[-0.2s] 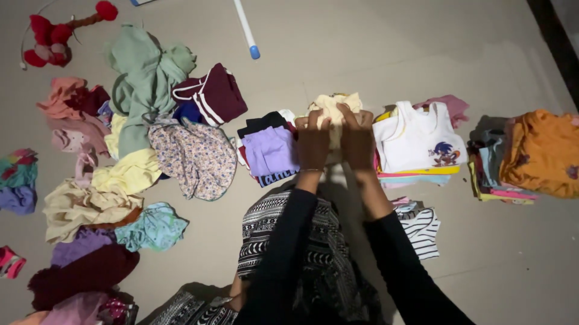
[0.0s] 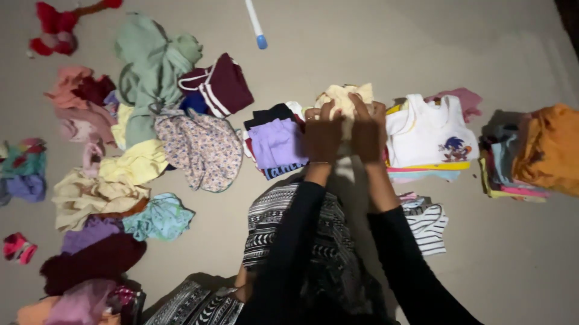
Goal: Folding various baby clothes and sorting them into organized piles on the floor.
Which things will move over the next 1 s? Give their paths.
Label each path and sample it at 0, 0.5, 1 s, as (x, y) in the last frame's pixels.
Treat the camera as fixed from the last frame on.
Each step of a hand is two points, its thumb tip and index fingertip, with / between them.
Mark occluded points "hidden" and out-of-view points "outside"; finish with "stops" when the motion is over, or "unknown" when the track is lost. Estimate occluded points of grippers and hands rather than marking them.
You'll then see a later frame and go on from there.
folded cream baby garment: (345, 108) (356, 94) (356, 94)
left hand: (339, 117)/(337, 110) (323, 105)/(314, 81) (178, 184)/(173, 161)
right hand: (355, 114)/(350, 95) (341, 106)/(350, 90) (204, 169)/(179, 155)

